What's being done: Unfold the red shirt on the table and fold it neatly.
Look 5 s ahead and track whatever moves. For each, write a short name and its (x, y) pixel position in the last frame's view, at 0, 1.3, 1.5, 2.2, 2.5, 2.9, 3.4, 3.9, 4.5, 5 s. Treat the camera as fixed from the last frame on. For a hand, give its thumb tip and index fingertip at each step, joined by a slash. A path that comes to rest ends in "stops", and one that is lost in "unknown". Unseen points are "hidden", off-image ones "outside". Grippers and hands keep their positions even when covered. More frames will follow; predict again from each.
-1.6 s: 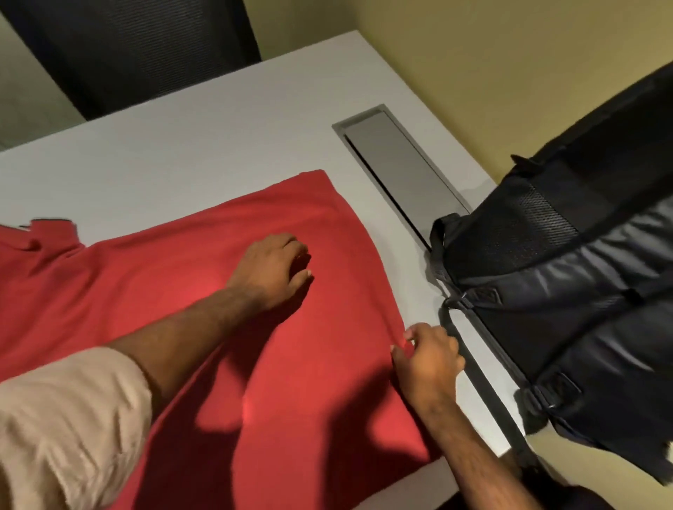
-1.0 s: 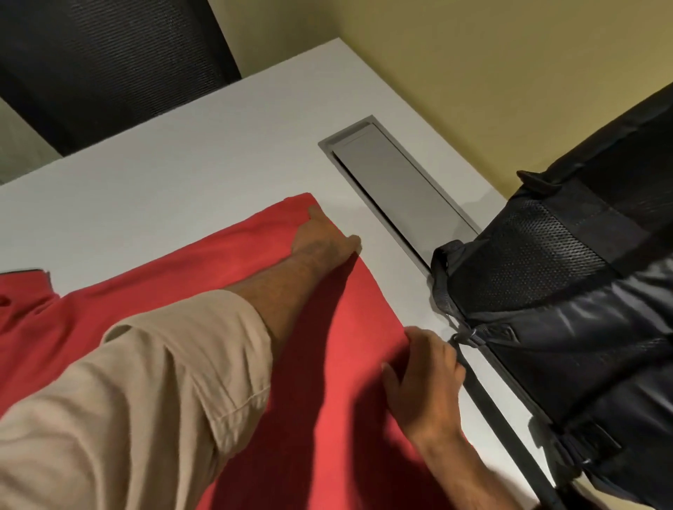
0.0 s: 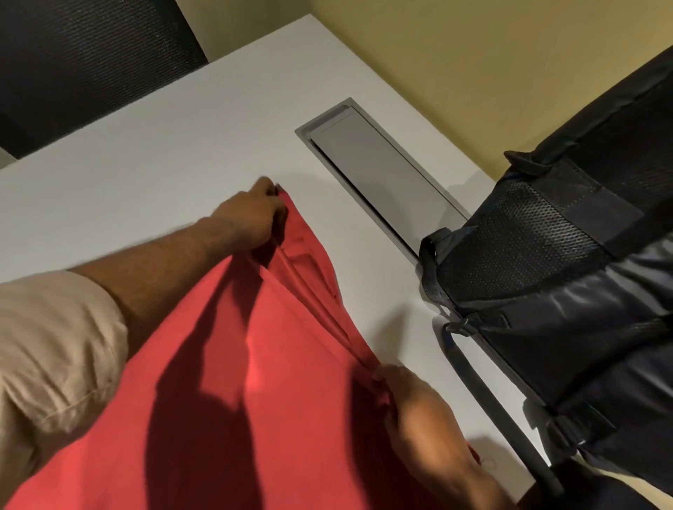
red polo shirt: (200, 389) (151, 431) (150, 440) (129, 502) outside outside outside outside outside outside
left hand: (271, 225)/(277, 219) (287, 359)/(281, 331) (307, 375)/(289, 325) outside outside outside outside outside outside outside
right hand: (397, 416)/(369, 374) (440, 475)/(424, 446) (440, 460)/(447, 392) (369, 462)/(399, 380) (330, 508)/(348, 407) outside/(363, 418) outside/(365, 417) outside/(410, 461) (447, 497)/(429, 477) (423, 430)/(400, 423)

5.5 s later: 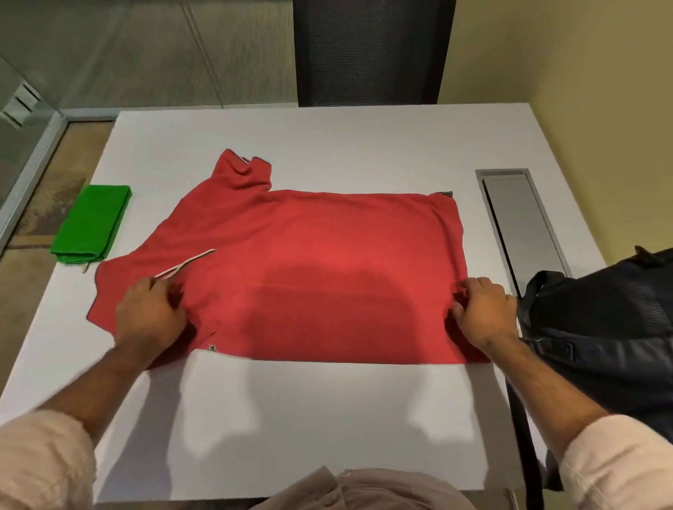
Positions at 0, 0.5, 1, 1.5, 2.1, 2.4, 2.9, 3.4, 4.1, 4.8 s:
red polo shirt: (294, 276) (309, 282) (285, 283) (274, 289) (268, 288) (252, 286) (241, 285) (252, 289) (249, 289) (270, 286)
left hand: (177, 314)/(167, 296) (166, 350)/(154, 365) (121, 352)/(117, 347) (154, 346)/(147, 339) (131, 369)/(126, 335) (128, 369)/(116, 346) (118, 368)/(128, 348) (126, 370)/(135, 337) (112, 358)/(123, 353) (155, 346)/(136, 326)
right hand: (454, 305)/(462, 291) (431, 367)/(430, 344) (399, 373)/(391, 357) (347, 363)/(348, 346) (230, 293)/(236, 278) (165, 293)/(164, 263) (151, 258)/(161, 255) (214, 276)/(209, 275) (183, 364)/(188, 359) (268, 323)/(275, 304)

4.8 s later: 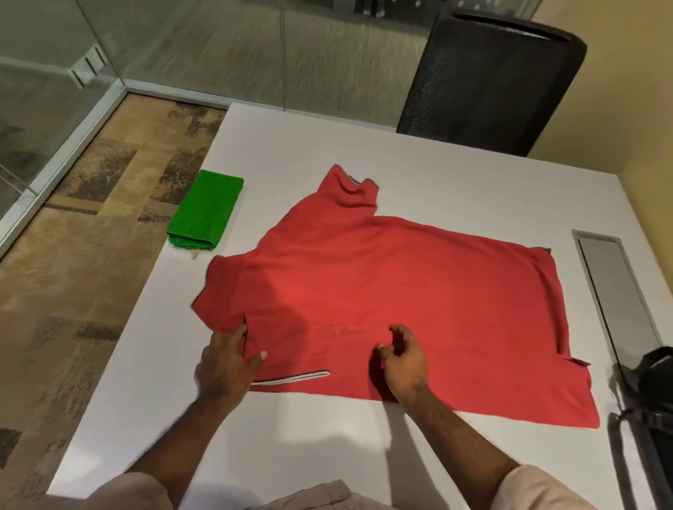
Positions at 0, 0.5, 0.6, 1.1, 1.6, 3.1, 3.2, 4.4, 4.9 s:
red polo shirt: (389, 310) (382, 308) (381, 305) (383, 329) (386, 344) (388, 340) (393, 344) (389, 377) (396, 380)
left hand: (266, 352)/(243, 327) (340, 347)/(312, 313) (343, 356)/(311, 311) (332, 393)/(294, 341) (331, 407)/(293, 356) (331, 238)/(325, 229) (335, 233)/(323, 233) (254, 363)/(261, 334) (251, 400)/(265, 361)
right hand: (381, 347)/(387, 328) (482, 379)/(515, 356) (481, 386)/(521, 357) (480, 430)/(522, 385) (490, 440)/(521, 400) (539, 290)/(534, 289) (551, 304)/(544, 299) (567, 386)/(558, 367) (423, 369)/(424, 368)

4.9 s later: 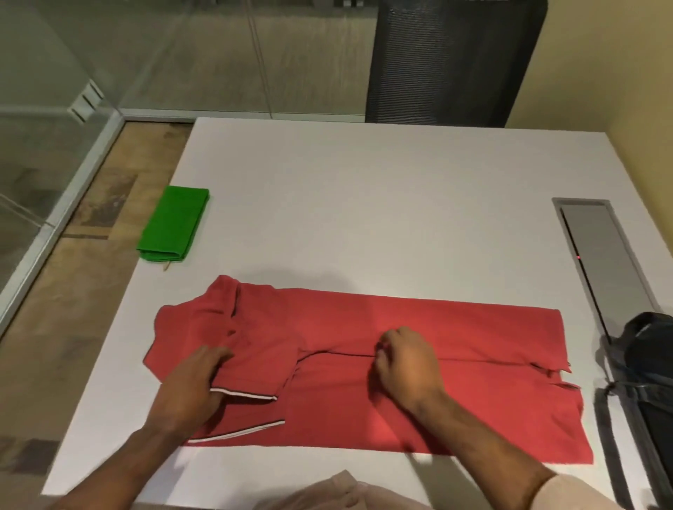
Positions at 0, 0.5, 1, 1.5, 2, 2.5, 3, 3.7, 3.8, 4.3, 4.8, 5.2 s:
red polo shirt: (357, 370) (353, 367) (346, 358) (331, 358) (334, 360) (351, 366) (352, 370) (354, 373) (354, 373) (351, 369) stops
left hand: (214, 398)/(230, 360) (194, 316)/(197, 323) (211, 300)/(231, 283) (206, 288)/(205, 281) (218, 295)/(207, 301) (215, 327)/(226, 317) (218, 349)/(214, 363) (234, 392)/(213, 382) (229, 392)/(211, 385) (220, 374)/(209, 373) (214, 332)/(215, 332) (237, 344)/(225, 332)
right hand: (385, 357)/(387, 356) (229, 414)/(248, 375) (224, 329)/(241, 327) (215, 330)/(204, 321) (291, 350)/(291, 343) (276, 381)/(290, 383) (283, 394)/(292, 390) (285, 398)/(295, 399) (290, 403)/(300, 393) (296, 416)/(282, 396) (329, 338)/(327, 348) (330, 365)/(332, 365)

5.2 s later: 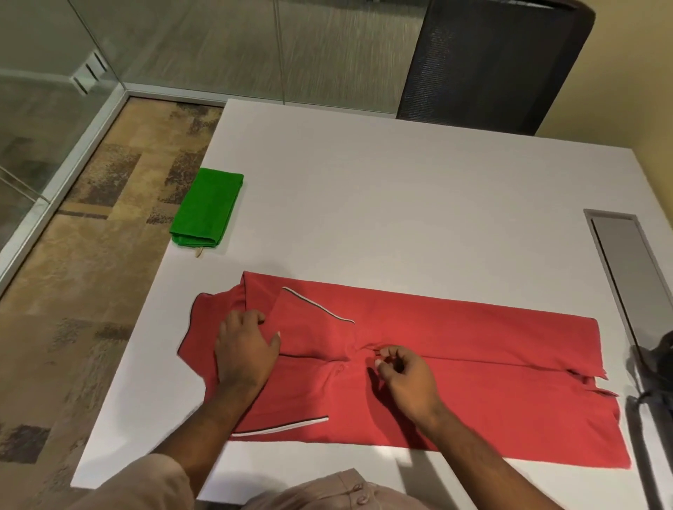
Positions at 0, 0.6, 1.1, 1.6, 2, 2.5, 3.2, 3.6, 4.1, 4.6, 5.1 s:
red polo shirt: (394, 366) (378, 364) (405, 358) (473, 385) (480, 377) (427, 375) (402, 368) (410, 366) (411, 368) (424, 366) (426, 364)
left hand: (276, 337)/(263, 324) (361, 387)/(344, 338) (500, 376)/(493, 344) (571, 321)/(575, 300) (575, 331)/(574, 330) (502, 302)/(505, 308) (501, 400)/(507, 408) (509, 386)/(532, 377) (527, 360)/(512, 363) (530, 345)/(521, 334) (566, 358)/(560, 357)
right hand: (374, 363)/(377, 363) (496, 418)/(498, 404) (611, 451)/(611, 435) (623, 441)/(607, 462) (609, 439)/(627, 459) (547, 445)/(556, 446) (520, 431)/(541, 392) (521, 426)/(544, 394) (523, 440)/(517, 394) (520, 443)/(513, 396) (547, 422)/(562, 387)

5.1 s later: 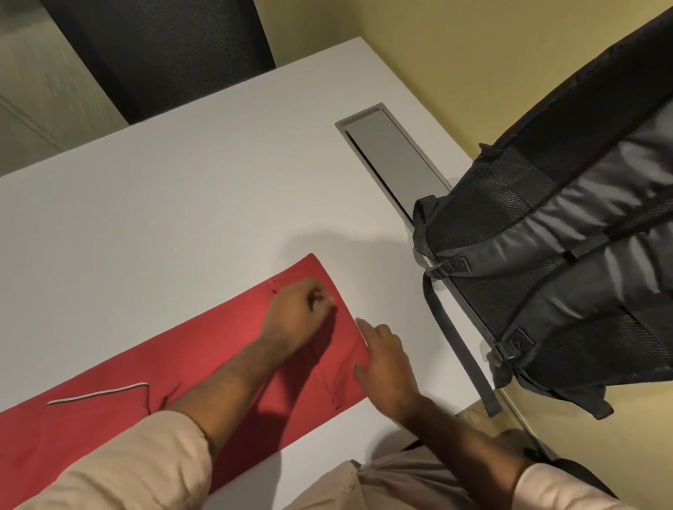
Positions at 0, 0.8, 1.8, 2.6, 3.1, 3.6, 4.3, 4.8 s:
red polo shirt: (184, 405) (155, 409) (101, 455) (98, 462) (111, 459) (98, 466) (153, 426) (124, 450)
left hand: (331, 298)/(328, 300) (292, 301)/(281, 258) (112, 409)/(114, 363) (139, 473)/(123, 473) (140, 491)/(127, 484) (147, 474)/(113, 433) (191, 454)/(160, 395) (138, 509)/(108, 458)
right hand: (354, 359)/(357, 317) (303, 409)/(294, 335) outside/(136, 444) (174, 457)/(184, 415) (228, 409)/(243, 371) (210, 419)/(227, 410) (235, 375)/(220, 355) (98, 419)/(80, 376)

